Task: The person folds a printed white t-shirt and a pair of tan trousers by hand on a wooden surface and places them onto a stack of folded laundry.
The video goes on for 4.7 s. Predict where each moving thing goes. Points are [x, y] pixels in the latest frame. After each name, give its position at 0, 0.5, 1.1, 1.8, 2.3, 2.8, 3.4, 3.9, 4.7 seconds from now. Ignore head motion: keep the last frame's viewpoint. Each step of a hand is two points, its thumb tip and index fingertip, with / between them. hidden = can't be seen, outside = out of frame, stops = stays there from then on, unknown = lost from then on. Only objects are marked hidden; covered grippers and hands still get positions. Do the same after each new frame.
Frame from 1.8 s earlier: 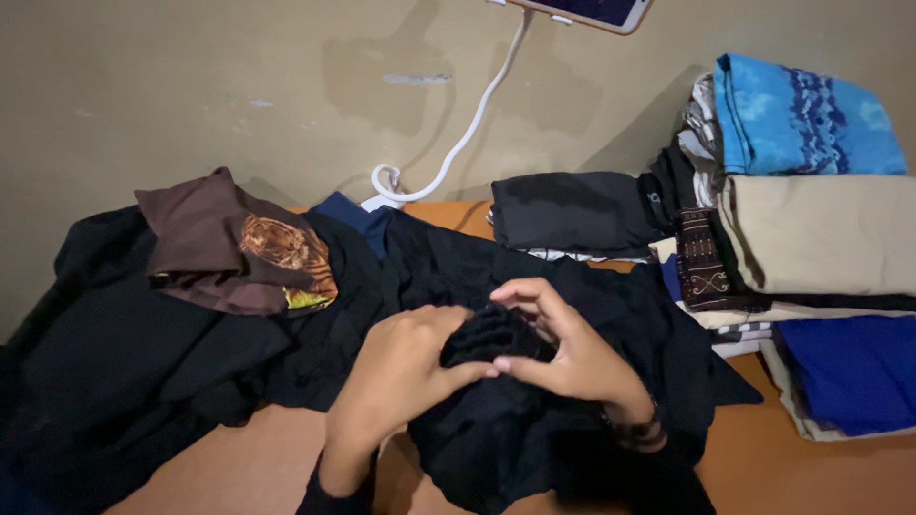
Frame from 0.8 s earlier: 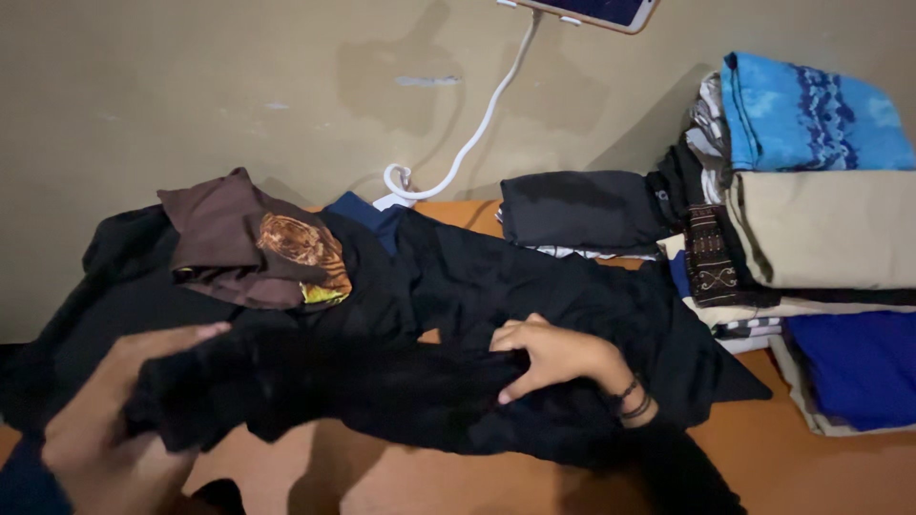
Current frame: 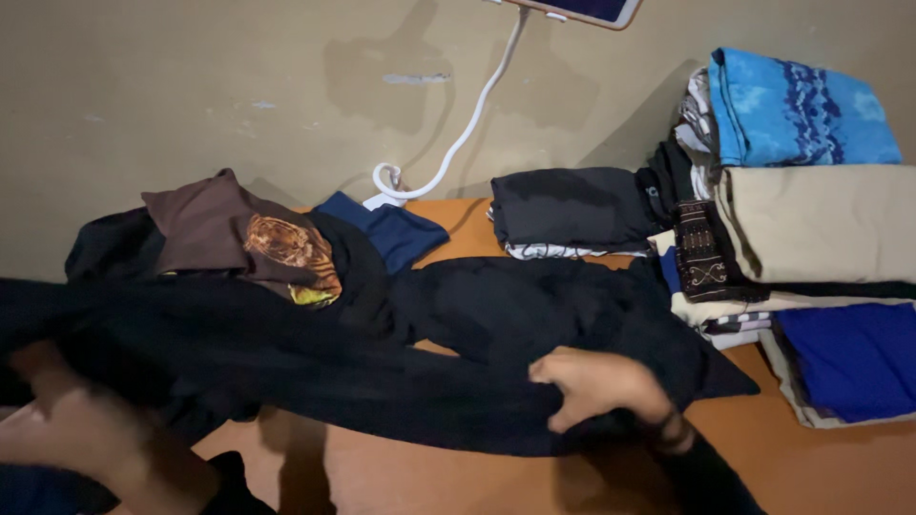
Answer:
long black garment: [444, 372] [427, 355] [421, 365] [450, 376] [469, 369] [453, 389] [442, 393] [457, 392] [441, 388]
left hand: [44, 347]/[47, 354] [24, 354]/[52, 367] [96, 351]/[84, 356] [174, 329]/[132, 354] [225, 317]/[179, 290] [275, 345]/[200, 291] [331, 324]/[277, 272] [474, 335]/[470, 329] [441, 328]/[447, 310]
right hand: [553, 426]/[534, 383] [565, 355]/[555, 310] [698, 367]/[660, 336] [549, 303]/[560, 265] outside/[442, 455] outside/[406, 506] [612, 336]/[600, 327] [604, 382]/[595, 361] [739, 411]/[701, 381]

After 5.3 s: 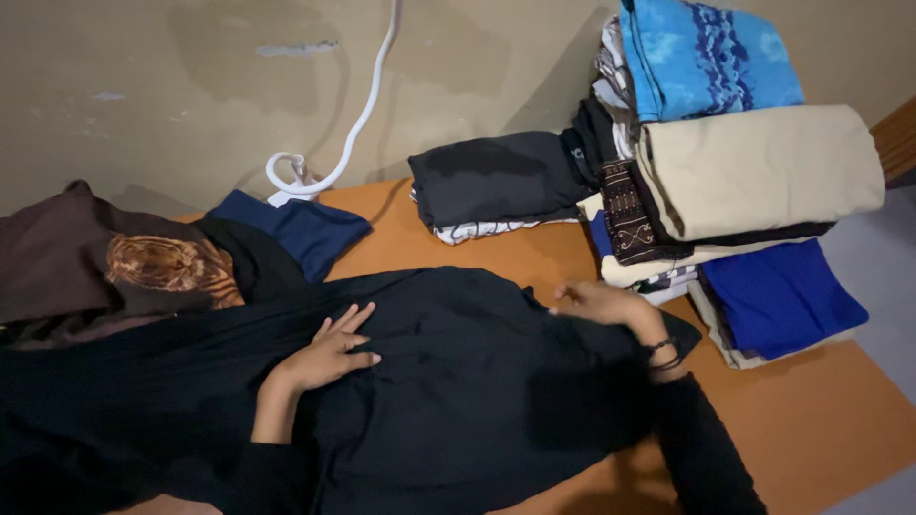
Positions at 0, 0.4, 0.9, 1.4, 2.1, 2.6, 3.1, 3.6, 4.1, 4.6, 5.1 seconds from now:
left hand: [376, 362]/[371, 349] [375, 362]/[374, 350] [378, 378]/[381, 342] [402, 337]/[396, 311] [349, 421]/[375, 349] [413, 359]/[385, 302] [357, 405]/[339, 352] [408, 399]/[402, 330] [375, 416]/[368, 348] [415, 369]/[412, 321] [386, 413]/[406, 337]
right hand: [558, 304]/[562, 301] [608, 262]/[601, 261] [556, 294]/[579, 235] [541, 287]/[533, 266] [530, 274]/[546, 246] [500, 283]/[488, 273] [538, 263]/[547, 240] [492, 314]/[484, 294] [522, 251]/[559, 240] [514, 260]/[502, 247] [528, 245]/[546, 222]

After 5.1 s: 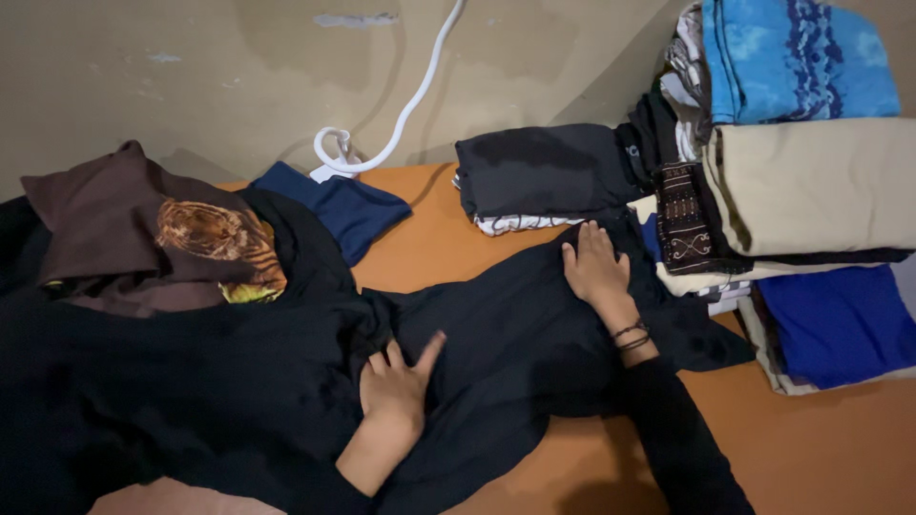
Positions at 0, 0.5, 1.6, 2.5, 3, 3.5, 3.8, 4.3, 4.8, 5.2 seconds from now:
long black garment: [386, 386] [391, 381] [375, 363] [297, 380] [304, 379] [346, 370] [334, 377] [335, 383] [329, 378] [345, 368]
left hand: [411, 405]/[437, 330] [434, 365]/[419, 298] [33, 379]/[6, 373] outside outside outside [313, 330]/[252, 283] [286, 301]/[283, 293] [468, 436]/[453, 349] [411, 475]/[421, 361]
right hand: [567, 246]/[587, 223] [479, 329]/[468, 296] [350, 500]/[315, 439] [377, 368]/[357, 313] [535, 378]/[502, 356] [490, 264]/[505, 241] [500, 295]/[505, 254] [532, 255]/[540, 241] [617, 277]/[606, 274] [611, 364]/[603, 325]

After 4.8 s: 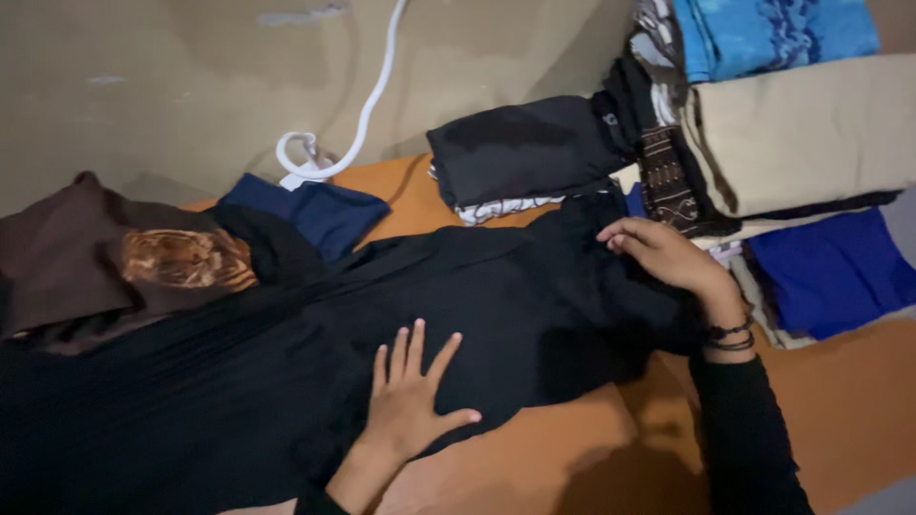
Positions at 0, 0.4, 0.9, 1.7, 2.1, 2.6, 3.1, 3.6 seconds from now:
long black garment: [336, 372] [350, 361] [358, 359] [392, 365] [389, 364] [405, 348] [413, 345] [394, 376]
left hand: [480, 416]/[457, 332] [427, 460]/[426, 346] [418, 466]/[429, 348] [484, 241]/[474, 223] [457, 275]/[448, 260] [448, 228]/[436, 233] [450, 216]/[430, 171] [515, 419]/[532, 331]
right hand: [617, 242]/[606, 239] [618, 330]/[607, 292] [689, 300]/[661, 274] [651, 259]/[639, 235] [585, 271]/[590, 238] [678, 232]/[686, 207] [653, 213]/[660, 178] [596, 355]/[592, 337]

